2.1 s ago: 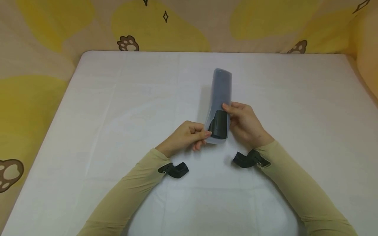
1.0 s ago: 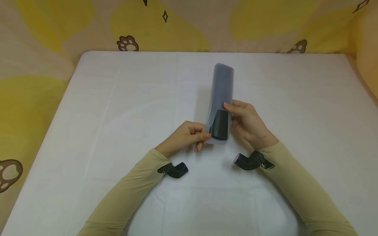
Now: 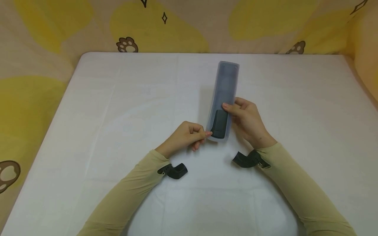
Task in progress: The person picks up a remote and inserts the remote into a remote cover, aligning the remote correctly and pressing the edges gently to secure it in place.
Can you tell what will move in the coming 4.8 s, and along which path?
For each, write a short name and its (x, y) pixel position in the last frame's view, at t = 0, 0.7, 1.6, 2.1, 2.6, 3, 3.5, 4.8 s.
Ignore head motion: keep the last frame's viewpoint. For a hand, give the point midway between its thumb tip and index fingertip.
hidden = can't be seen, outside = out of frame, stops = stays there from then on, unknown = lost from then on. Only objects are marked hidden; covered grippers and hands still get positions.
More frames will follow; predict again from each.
black remote control: (224, 102) (221, 103) (218, 104) (221, 102) (221, 102) (222, 100) (222, 101) (215, 104)
translucent silicone remote cover: (224, 102) (221, 103) (218, 104) (221, 102) (221, 102) (222, 100) (222, 101) (215, 104)
left hand: (204, 139) (204, 141) (205, 143) (205, 144) (206, 143) (206, 141) (207, 139) (204, 128)
right hand: (220, 102) (218, 104) (216, 106) (218, 105) (218, 104) (219, 103) (219, 105) (214, 107)

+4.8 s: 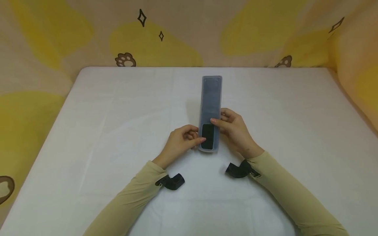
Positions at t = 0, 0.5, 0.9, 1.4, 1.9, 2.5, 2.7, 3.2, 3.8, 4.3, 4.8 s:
black remote control: (210, 114) (208, 115) (208, 116) (202, 118) (199, 118) (198, 119) (198, 118) (200, 119) (202, 118) (199, 118) (200, 120)
translucent silicone remote cover: (210, 114) (208, 115) (208, 116) (202, 118) (199, 118) (198, 119) (198, 118) (200, 119) (202, 118) (199, 118) (200, 120)
left hand: (200, 137) (197, 132) (198, 130) (197, 130) (197, 129) (197, 129) (197, 130) (197, 129) (194, 126) stops
right hand: (209, 117) (209, 117) (207, 119) (204, 119) (202, 121) (201, 124) (202, 123) (202, 124) (204, 124) stops

